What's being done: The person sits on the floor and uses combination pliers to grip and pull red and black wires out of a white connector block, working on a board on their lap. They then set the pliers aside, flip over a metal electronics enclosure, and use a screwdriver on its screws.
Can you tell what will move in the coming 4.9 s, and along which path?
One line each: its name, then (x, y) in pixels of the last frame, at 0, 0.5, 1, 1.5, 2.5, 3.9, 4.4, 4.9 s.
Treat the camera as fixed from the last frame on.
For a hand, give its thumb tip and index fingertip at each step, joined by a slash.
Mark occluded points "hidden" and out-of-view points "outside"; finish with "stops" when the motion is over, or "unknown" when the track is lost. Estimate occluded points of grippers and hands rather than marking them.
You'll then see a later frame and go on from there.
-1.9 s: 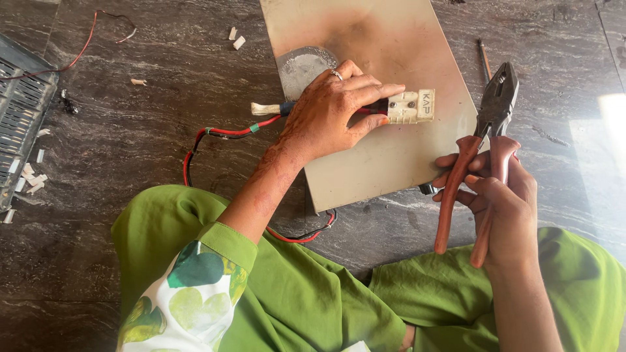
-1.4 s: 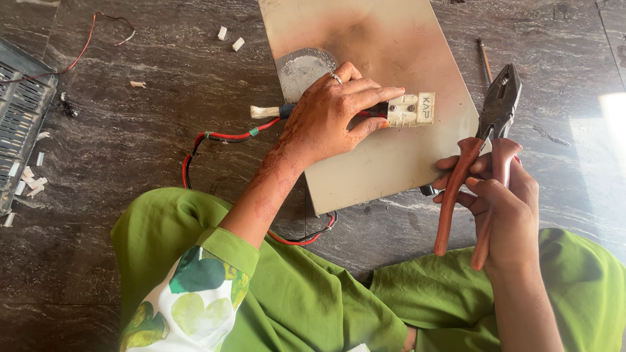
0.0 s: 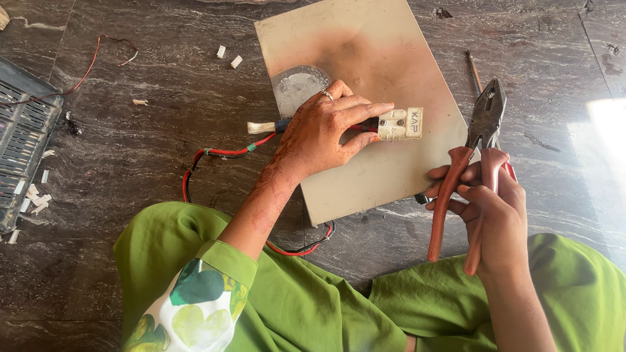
pliers with pink-red handles: (477, 158) (477, 157) (477, 159) (477, 160) (419, 80) stops
white connector with red and black cable: (399, 124) (399, 122) (399, 123) (400, 124) (384, 83) (379, 76) stops
left hand: (376, 141)/(392, 106) (376, 141)/(392, 104) (376, 142)/(392, 106) (377, 142)/(393, 106) (353, 98)/(367, 68) (363, 101)/(361, 73) (363, 100)/(361, 72) (360, 102)/(358, 78)
right hand: (470, 190)/(464, 170) (469, 191)/(463, 167) (470, 191)/(462, 169) (470, 194)/(460, 166) (393, 92)/(423, 72) (409, 85)/(427, 85) (410, 87)/(428, 87) (413, 90)/(429, 84)

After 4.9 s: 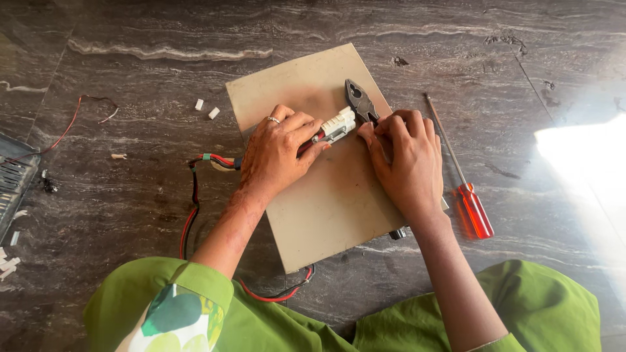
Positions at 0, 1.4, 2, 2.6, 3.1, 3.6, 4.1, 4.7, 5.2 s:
pliers with pink-red handles: (374, 126) (375, 122) (377, 120) (380, 119) (384, 121) (385, 120) (385, 120) (386, 120) (384, 115)
white connector with red and black cable: (337, 125) (336, 120) (338, 118) (341, 116) stops
left hand: (323, 148)/(319, 127) (323, 145)/(317, 123) (326, 141)/(318, 119) (329, 142)/(321, 120) (334, 140)/(326, 118) (335, 141)/(327, 118) (337, 142)/(328, 119) (337, 141)/(327, 117) (339, 135)/(324, 114)
right hand: (367, 136)/(381, 130) (364, 135)/(384, 131) (369, 133)/(387, 126) (371, 131)/(391, 129) (378, 140)/(395, 128) (377, 139)/(395, 128) (377, 140)/(395, 128) (376, 137)/(403, 112) (370, 140)/(401, 108)

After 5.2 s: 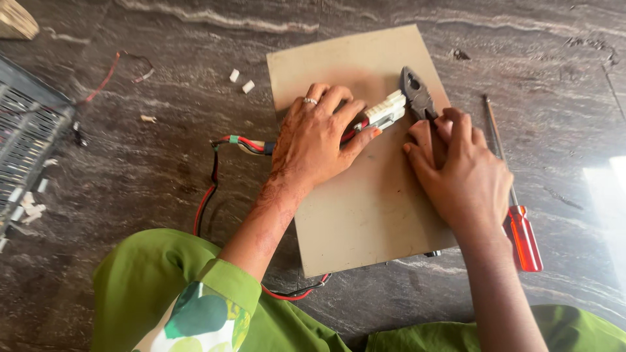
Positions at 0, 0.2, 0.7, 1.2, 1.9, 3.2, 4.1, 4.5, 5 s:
pliers with pink-red handles: (429, 118) (428, 117) (419, 162) (419, 162) (419, 162) (419, 162) (419, 162) (419, 162) (437, 170)
red-handled screwdriver: (515, 205) (515, 205) (515, 205) (515, 205) (536, 180) (438, 252) (451, 254) (442, 249) (474, 265)
white connector with red and black cable: (385, 110) (387, 109) (399, 185) (392, 203) (385, 209) (384, 214) (399, 212) (400, 210) (398, 202)
left hand: (374, 133)/(361, 107) (374, 133)/(359, 106) (385, 205)/(392, 138) (368, 198)/(372, 176) (369, 209)/(367, 188) (383, 258)/(411, 201) (411, 275)/(414, 174) (407, 269)/(409, 171) (405, 265)/(410, 173)
right hand: (408, 144)/(451, 113) (409, 140)/(449, 113) (414, 151)/(428, 113) (531, 151)/(553, 136) (531, 192)/(522, 197) (428, 266)/(445, 242) (439, 264)/(463, 239) (427, 256)/(455, 242) (452, 261)/(479, 242)

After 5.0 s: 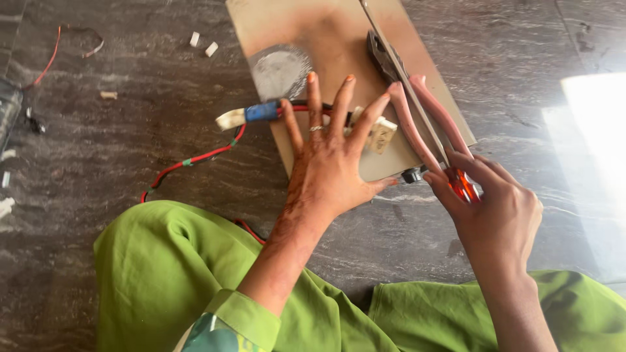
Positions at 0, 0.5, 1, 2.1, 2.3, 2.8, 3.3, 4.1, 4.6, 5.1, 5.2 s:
pliers with pink-red handles: (409, 90) (515, 157) (512, 191) stops
red-handled screwdriver: (450, 167) (547, 181) (558, 198) (595, 216) stops
white connector with red and black cable: (377, 131) (366, 132) (369, 130) (199, 40) stops
beige metal enclosure with scorch mark: (347, 73) (347, 73) (347, 73) (347, 73) (353, 87) (350, 91) (380, 119) (397, 140) (400, 148) stops
left hand: (389, 189)/(384, 95) (388, 186)/(384, 101) (388, 186)/(382, 103) (184, 124)/(150, 91) (303, 150)/(263, 127) (305, 180)/(276, 132) (304, 213)/(294, 150) (318, 195)/(298, 132) (369, 141)/(330, 81) (379, 154)/(343, 81) (373, 139)/(328, 66)
right hand: (431, 176)/(453, 154) (556, 188)/(558, 191) (574, 201)/(566, 201) (469, 126)/(488, 101) (448, 106)/(440, 115) (457, 134)/(446, 142) (482, 208)/(466, 209) (480, 237)/(493, 205) (418, 132)/(459, 87) (395, 222)/(427, 144) (387, 275)/(411, 181)

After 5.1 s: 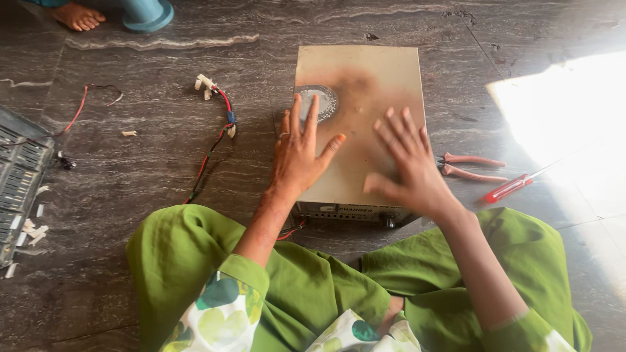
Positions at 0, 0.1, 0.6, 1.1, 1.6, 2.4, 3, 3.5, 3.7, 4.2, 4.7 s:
beige metal enclosure with scorch mark: (359, 127) (359, 127) (356, 126) (357, 125) (345, 116) (331, 104) (324, 105) (325, 111) (329, 117) (356, 145) (363, 152)
left hand: (347, 136)/(315, 90) (340, 123)/(304, 80) (279, 147)/(299, 138) (297, 200)/(280, 147) (273, 179)/(271, 122) (350, 181)/(304, 156) (297, 180)/(289, 173) (258, 165)/(247, 168) (261, 175)/(249, 178) (265, 170)/(251, 180) (266, 135)/(241, 155)
right hand: (365, 182)/(376, 123) (365, 222)/(369, 146) (383, 206)/(362, 179) (389, 218)/(379, 161) (394, 209)/(399, 163) (439, 48)/(443, 43) (413, 82)/(417, 96) (421, 136)/(418, 144) (427, 147)/(425, 152) (483, 157)/(475, 156) (499, 114)/(496, 135)

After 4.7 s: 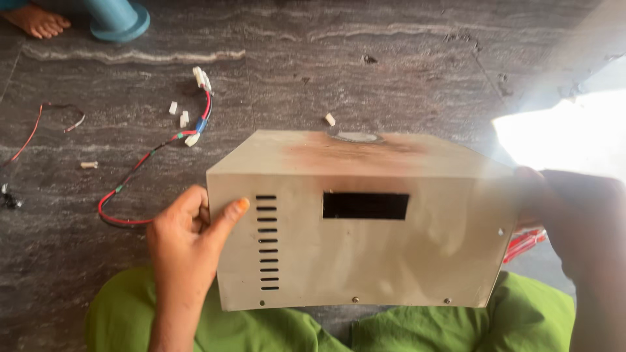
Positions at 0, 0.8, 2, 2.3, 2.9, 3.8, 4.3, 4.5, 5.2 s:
beige metal enclosure with scorch mark: (362, 220) (355, 142) (369, 184) (371, 189) (370, 192) (357, 189) (349, 190) (348, 189) (340, 190)
left hand: (242, 202)/(208, 229) (250, 90)/(237, 113) (292, 94)/(267, 100) (297, 94)/(273, 104) (290, 94)/(271, 100) (282, 102)/(266, 106) (278, 102)/(264, 103) (277, 103)/(262, 106) (272, 103)/(257, 105)
right hand: (526, 179)/(519, 201) (474, 114)/(473, 135) (502, 206)/(482, 228) (502, 211)/(487, 242) (501, 210)/(480, 228) (494, 226)/(476, 249) (491, 225)/(476, 248) (489, 226)/(476, 252) (489, 227)/(471, 245)

